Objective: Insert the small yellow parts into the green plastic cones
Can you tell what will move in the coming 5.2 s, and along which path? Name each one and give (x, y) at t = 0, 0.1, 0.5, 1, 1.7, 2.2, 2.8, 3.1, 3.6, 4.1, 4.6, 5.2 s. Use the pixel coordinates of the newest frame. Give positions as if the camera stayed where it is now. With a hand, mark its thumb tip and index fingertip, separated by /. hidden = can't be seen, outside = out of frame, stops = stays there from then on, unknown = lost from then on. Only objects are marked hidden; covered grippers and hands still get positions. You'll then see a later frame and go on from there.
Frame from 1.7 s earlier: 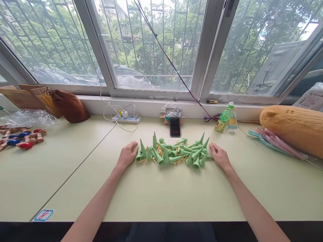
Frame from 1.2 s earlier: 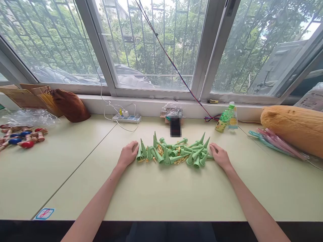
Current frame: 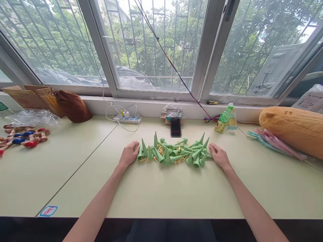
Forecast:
left hand: (139, 146)/(141, 145) (139, 146)/(141, 145) (139, 146)/(141, 145) (139, 146)/(141, 145) (139, 146)/(141, 145) (139, 146)/(141, 145) (139, 146)/(141, 145) (137, 145)/(139, 143) (167, 161)/(172, 160) (173, 163)/(176, 158) (174, 160)/(175, 155) (174, 160)/(176, 154)
right hand: (210, 147)/(207, 146) (210, 147)/(207, 146) (210, 147)/(208, 146) (210, 147)/(208, 145) (210, 148)/(208, 145) (209, 148)/(208, 145) (210, 149)/(208, 145) (210, 148)/(207, 146) (209, 148)/(207, 145) (210, 148)/(207, 146) (220, 149)/(221, 148) (179, 164)/(175, 163)

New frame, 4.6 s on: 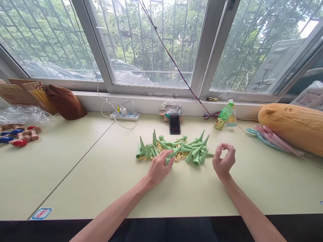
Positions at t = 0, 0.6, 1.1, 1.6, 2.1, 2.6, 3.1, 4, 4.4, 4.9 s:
right hand: (220, 147)/(221, 145) (178, 162)/(174, 161) (183, 163)/(177, 159) (183, 161)/(177, 156) (180, 162)/(176, 157) (181, 161)/(177, 154) (181, 160)/(179, 157) (181, 159)/(178, 153) (181, 159)/(179, 153) (182, 159)/(180, 156)

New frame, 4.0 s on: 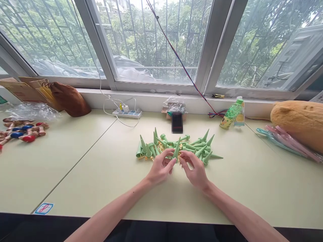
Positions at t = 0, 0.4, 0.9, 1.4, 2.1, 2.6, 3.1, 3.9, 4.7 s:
green plastic cone: (177, 151) (177, 152) (178, 153) (178, 154) (176, 151) (177, 153) (179, 157) (177, 151) (175, 154)
right hand: (182, 160)/(180, 153) (182, 160)/(180, 154) (183, 159)/(181, 156) (184, 158)/(182, 157) (184, 158)/(182, 156) (185, 158)/(182, 157) (185, 157)/(184, 160) (180, 160)/(177, 157) (181, 160)/(184, 169)

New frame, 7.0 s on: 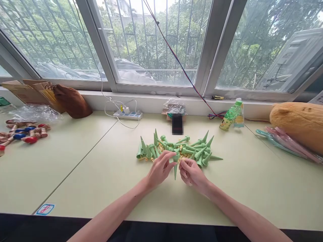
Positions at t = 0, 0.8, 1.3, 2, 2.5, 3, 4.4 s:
left hand: (174, 162)/(176, 156) (171, 154)/(172, 176) (172, 156)/(176, 173) (175, 162)/(177, 158) (177, 165)/(177, 157) (175, 163)/(177, 155) (176, 166)/(171, 169)
right hand: (181, 159)/(181, 170) (179, 166)/(181, 174) (180, 164)/(180, 171) (181, 161)/(183, 169) (181, 160)/(184, 170) (182, 159)/(184, 170) (181, 163)/(184, 173)

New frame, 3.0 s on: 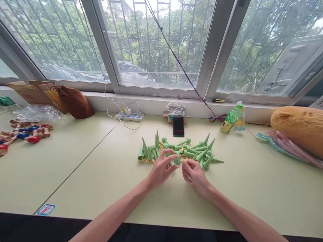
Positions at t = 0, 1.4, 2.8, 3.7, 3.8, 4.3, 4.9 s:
green plastic cone: (177, 160) (176, 164) (177, 164) (177, 161) (179, 158) (173, 166) (177, 169)
small yellow plastic part: (184, 161) (182, 165) (182, 167) (183, 161) (184, 160) (181, 166) (182, 164)
left hand: (177, 165)/(178, 157) (177, 169)/(172, 172) (175, 163)/(175, 173) (178, 166)/(179, 159) (176, 164)/(177, 158) (174, 160)/(172, 175) (179, 168)/(172, 170)
right hand: (183, 161)/(186, 172) (182, 165)/(185, 175) (180, 168)/(185, 178) (182, 161)/(187, 173) (184, 160)/(188, 172) (180, 168)/(183, 179) (182, 165)/(185, 175)

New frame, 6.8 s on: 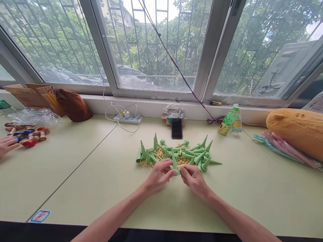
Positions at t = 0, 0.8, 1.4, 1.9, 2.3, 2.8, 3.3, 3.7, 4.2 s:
green plastic cone: (175, 165) (175, 166) (176, 170) (178, 173) (175, 169) (178, 165) (175, 169) (175, 166) (174, 171)
left hand: (178, 170)/(175, 174) (176, 169)/(179, 164) (175, 163)/(177, 182) (178, 169)/(173, 176) (175, 170)/(173, 174) (174, 162)/(174, 175) (175, 165)/(176, 180) (179, 172)/(177, 174) (177, 175)/(181, 173)

